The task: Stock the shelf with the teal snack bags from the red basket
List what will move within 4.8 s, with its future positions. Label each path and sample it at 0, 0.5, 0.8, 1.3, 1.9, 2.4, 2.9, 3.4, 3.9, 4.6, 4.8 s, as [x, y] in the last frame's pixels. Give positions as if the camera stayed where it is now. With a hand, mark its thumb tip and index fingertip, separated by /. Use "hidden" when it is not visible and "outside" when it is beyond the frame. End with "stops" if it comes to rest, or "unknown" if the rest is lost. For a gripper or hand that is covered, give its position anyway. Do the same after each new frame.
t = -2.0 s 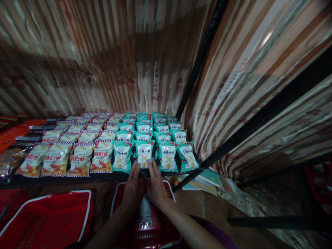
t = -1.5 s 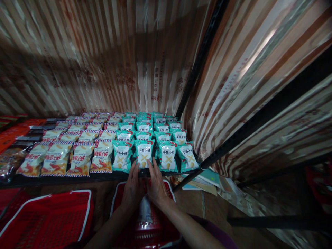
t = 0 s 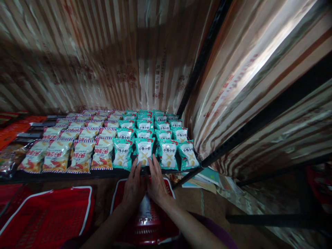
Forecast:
left hand: [141, 175]/[141, 163] [142, 176]/[145, 163] [142, 175]/[145, 161] [143, 174]/[145, 162] [140, 170]/[141, 157] [142, 171]/[143, 159] [144, 173]/[147, 159] [148, 169]/[147, 156] [140, 172]/[141, 157] [143, 170]/[142, 156] [143, 171]/[143, 157]
right hand: [147, 174]/[150, 159] [148, 173]/[150, 159] [148, 173]/[150, 159] [149, 172]/[150, 158] [147, 172]/[149, 158] [149, 171]/[150, 157] [151, 160]/[150, 147] [148, 156]/[144, 146] [149, 163]/[149, 151] [149, 169]/[146, 156] [149, 171]/[146, 157]

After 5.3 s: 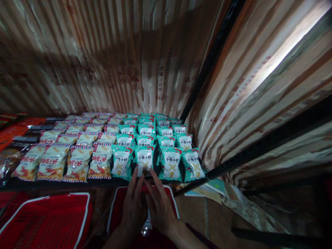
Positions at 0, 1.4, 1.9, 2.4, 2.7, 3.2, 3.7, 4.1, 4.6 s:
left hand: [142, 193]/[142, 177] [141, 201]/[139, 184] [131, 205]/[133, 188] [133, 198]/[132, 182] [136, 194]/[132, 175] [143, 190]/[145, 177] [141, 193]/[144, 180] stops
right hand: [149, 196]/[144, 180] [147, 199]/[146, 180] [142, 202]/[136, 187] [142, 202]/[137, 186] [144, 199]/[139, 183] [147, 196]/[144, 180] [147, 197]/[142, 183] stops

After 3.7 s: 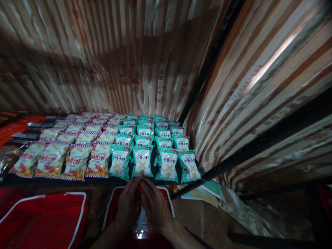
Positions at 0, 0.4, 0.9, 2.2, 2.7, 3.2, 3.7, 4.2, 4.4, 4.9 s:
left hand: [138, 192]/[142, 179] [136, 192]/[141, 178] [136, 190]/[141, 178] [136, 186]/[137, 171] [137, 186]/[137, 170] [137, 186]/[138, 171] [138, 187]/[138, 171] [138, 188]/[137, 173] [137, 191]/[139, 176] [142, 209]/[144, 191]
right hand: [143, 195]/[139, 182] [142, 195]/[137, 181] [142, 194]/[137, 181] [146, 188]/[144, 173] [146, 188]/[144, 173] [146, 188]/[144, 173] [145, 188]/[144, 173] [145, 189]/[144, 175] [146, 190]/[144, 175] [143, 204]/[143, 182]

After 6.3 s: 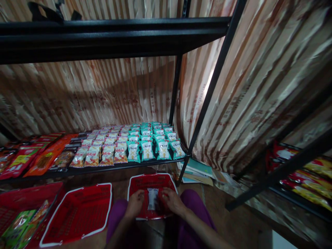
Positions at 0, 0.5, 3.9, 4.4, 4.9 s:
white and red shrimp snack bag: [153, 199] [153, 199] [153, 199] [153, 199] [154, 191]
right hand: [164, 196]/[159, 195] [166, 210]/[162, 211] unknown

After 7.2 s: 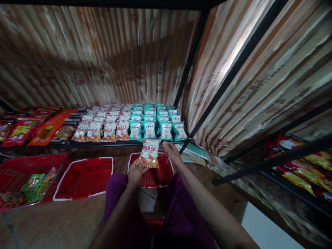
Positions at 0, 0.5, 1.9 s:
right hand: [163, 144]/[163, 145] [152, 163]/[154, 160] [156, 164]/[154, 154]

